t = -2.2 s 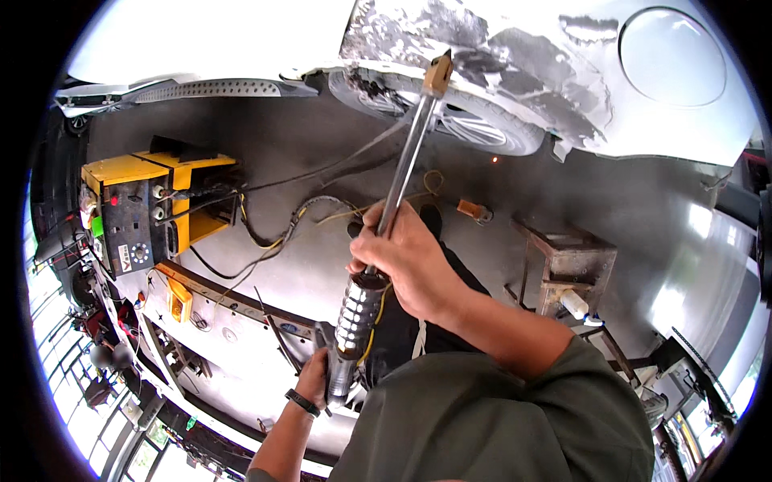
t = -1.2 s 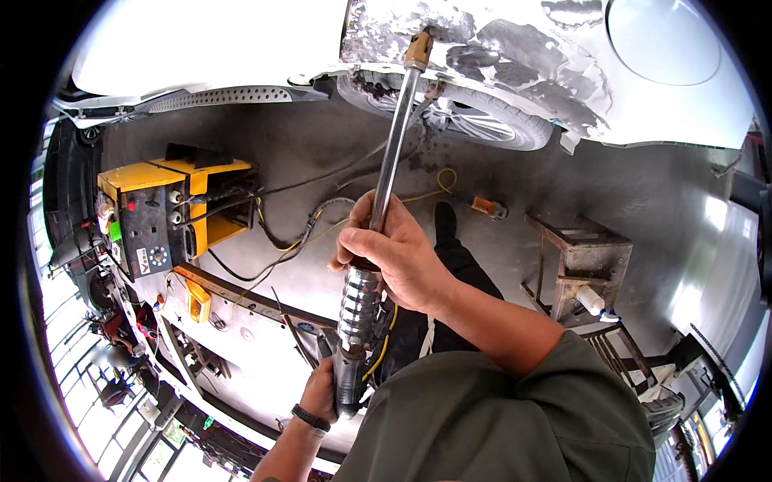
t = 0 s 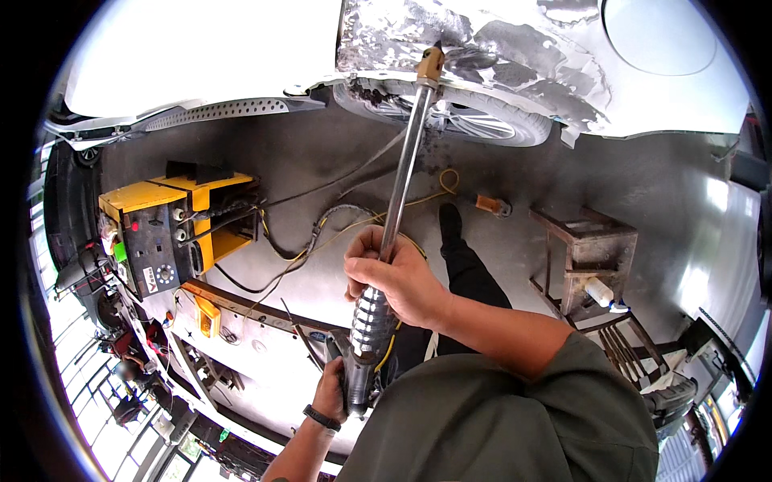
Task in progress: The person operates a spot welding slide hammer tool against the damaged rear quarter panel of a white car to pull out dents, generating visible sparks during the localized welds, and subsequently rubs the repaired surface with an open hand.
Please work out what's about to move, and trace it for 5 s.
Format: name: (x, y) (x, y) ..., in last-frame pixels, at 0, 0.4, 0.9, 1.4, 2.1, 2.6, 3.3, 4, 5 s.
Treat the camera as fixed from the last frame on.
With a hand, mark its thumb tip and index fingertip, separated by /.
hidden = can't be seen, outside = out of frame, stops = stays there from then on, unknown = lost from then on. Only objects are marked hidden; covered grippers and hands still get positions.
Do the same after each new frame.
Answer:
spot welding slide hammer dent puller: (388, 241) (384, 236) (387, 252) (387, 243) (380, 251) (380, 250) (389, 242) (384, 255) (384, 258)
left hand: (336, 357)/(363, 359) (342, 359)/(365, 363) (335, 374)/(362, 376) (337, 370)/(360, 369) (333, 380)/(362, 378) (330, 381)/(358, 381) (337, 372)/(362, 372) (344, 376)/(366, 381) (329, 387)/(361, 389)
right hand: (353, 266)/(352, 265) (347, 259)/(343, 253) (349, 277)/(346, 275) (352, 265)/(349, 267) (382, 146)/(362, 150) (383, 152)/(358, 144) (355, 266)/(351, 266) (360, 235)/(345, 229) (390, 149)/(367, 156)

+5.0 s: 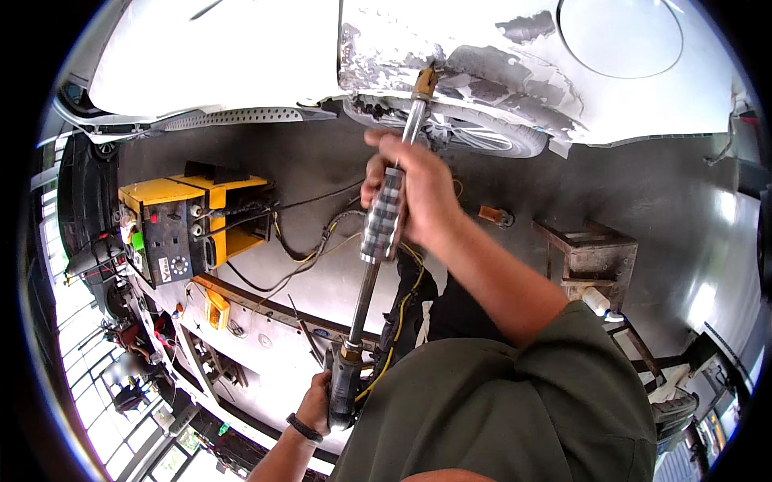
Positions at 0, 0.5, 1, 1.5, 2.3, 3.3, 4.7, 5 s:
spot welding slide hammer dent puller: (375, 253) (362, 239) (403, 249) (391, 231) (370, 237) (362, 220) (387, 238) (379, 240)
left hand: (323, 372)/(352, 375) (284, 363)/(295, 360) (356, 341)/(377, 350) (352, 350)/(371, 352) (332, 346)/(358, 356) (314, 317)/(331, 323) (349, 342)/(370, 344) (347, 352)/(369, 353)
right hand: (376, 159)/(360, 165) (353, 215)/(352, 196) (376, 254)/(387, 239) (366, 237)/(378, 226) (352, 194)/(348, 195) (333, 213)/(347, 206) (347, 244)/(348, 247) (342, 246)/(344, 250)

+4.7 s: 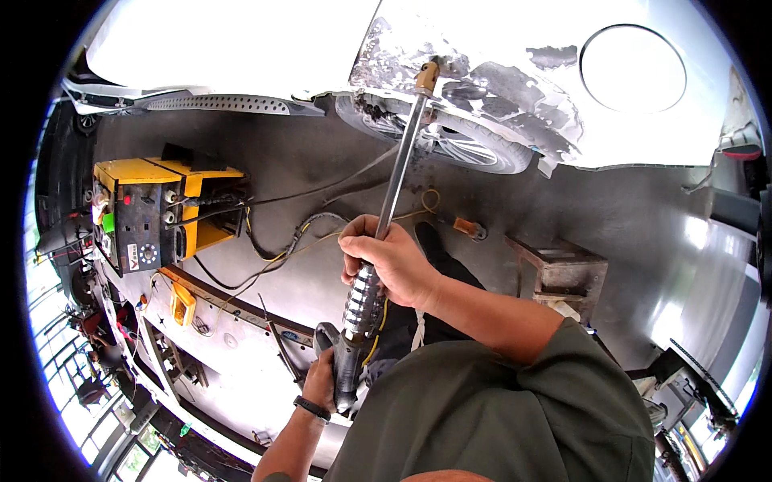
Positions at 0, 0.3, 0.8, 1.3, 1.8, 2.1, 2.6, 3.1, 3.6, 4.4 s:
spot welding slide hammer dent puller: (379, 241) (371, 242) (364, 259) (364, 260) (358, 252) (355, 261) (354, 283) (359, 257) (358, 261) (360, 251)
left hand: (328, 347)/(349, 350) (327, 357)/(349, 358) (311, 369)/(343, 372) (307, 373)/(331, 372) (310, 368)/(332, 369) (300, 376)/(336, 375) (295, 392)/(327, 394) (306, 374)/(335, 375) (297, 378)/(335, 382) (320, 369)/(339, 369)
right hand: (346, 242)/(347, 246) (343, 244)/(343, 248) (369, 145)/(350, 153) (330, 267)/(329, 269) (333, 240)/(324, 241) (367, 132)/(339, 136) (322, 276)/(320, 283) (331, 233)/(330, 243) (377, 121)/(354, 126) (333, 233)/(326, 238)

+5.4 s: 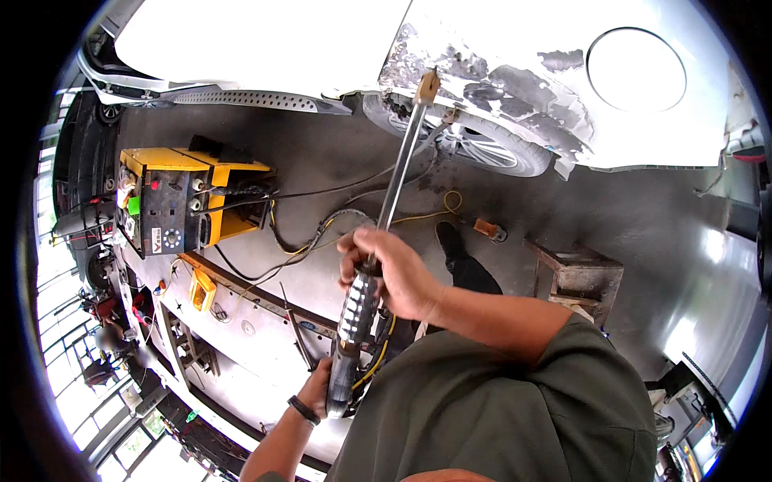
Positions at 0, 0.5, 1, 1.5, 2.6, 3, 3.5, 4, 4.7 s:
spot welding slide hammer dent puller: (374, 251) (380, 229) (372, 235) (382, 251) (410, 241) (401, 240) (399, 267) (401, 248) (401, 250)
left hand: (334, 358)/(355, 364) (344, 341)/(361, 350) (326, 343)/(350, 360) (326, 359)/(344, 364) (339, 404)/(340, 370) (324, 406)/(323, 371) (312, 416)/(309, 379) (329, 406)/(320, 371) (337, 420)/(323, 382)
right hand: (358, 237)/(345, 256) (373, 198)/(362, 225) (399, 109)/(374, 117) (352, 253)/(346, 261) (399, 206)/(393, 232) (387, 203)/(377, 227) (385, 233)/(376, 239) (383, 214)/(378, 224) (393, 191)/(374, 192)

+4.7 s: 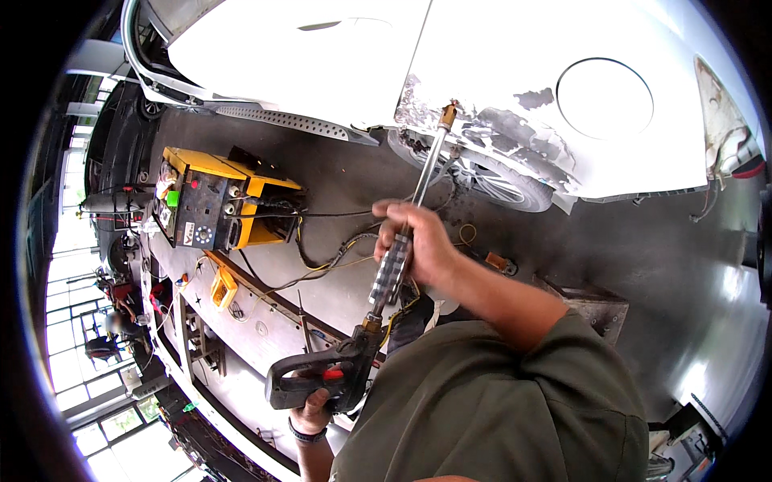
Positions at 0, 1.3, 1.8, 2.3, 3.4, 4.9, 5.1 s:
spot welding slide hammer dent puller: (396, 255) (400, 259) (402, 252) (401, 248) (391, 264) (391, 273) (389, 253)
left hand: (322, 394)/(317, 363) (322, 391)/(319, 362) (324, 391)/(319, 364) (322, 394)/(318, 363) (297, 401)/(294, 372) (300, 397)/(298, 373) (311, 387)/(308, 362)
right hand: (393, 207)/(380, 207) (387, 235)/(381, 241) (385, 230)/(379, 237) (382, 233)/(376, 239) (376, 243)/(371, 246) (376, 251)/(372, 254) (376, 225)/(369, 229)

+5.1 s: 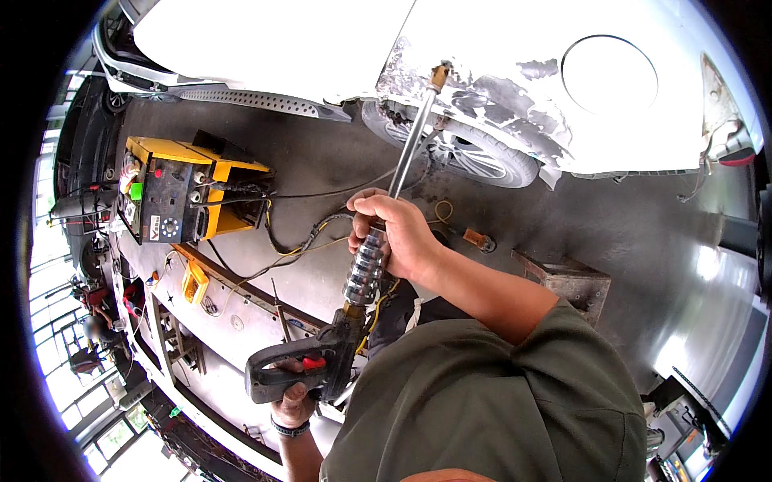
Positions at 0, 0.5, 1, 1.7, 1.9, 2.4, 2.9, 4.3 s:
spot welding slide hammer dent puller: (378, 234) (373, 228) (362, 233) (371, 255) (368, 227) (366, 218) (357, 218) (349, 208)
left hand: (302, 392)/(295, 363) (295, 393)/(290, 364) (282, 399)/(275, 369) (267, 402)/(263, 373) (283, 393)/(270, 364) (280, 389)/(260, 359) (259, 387)/(252, 350) (260, 378)/(247, 348)
right hand: (362, 202)/(354, 207) (359, 196)/(348, 200) (362, 182)/(348, 184) (349, 233)/(344, 240) (350, 205)/(343, 210) (347, 193)/(336, 196) (352, 181)/(344, 183) (333, 181)/(325, 183)

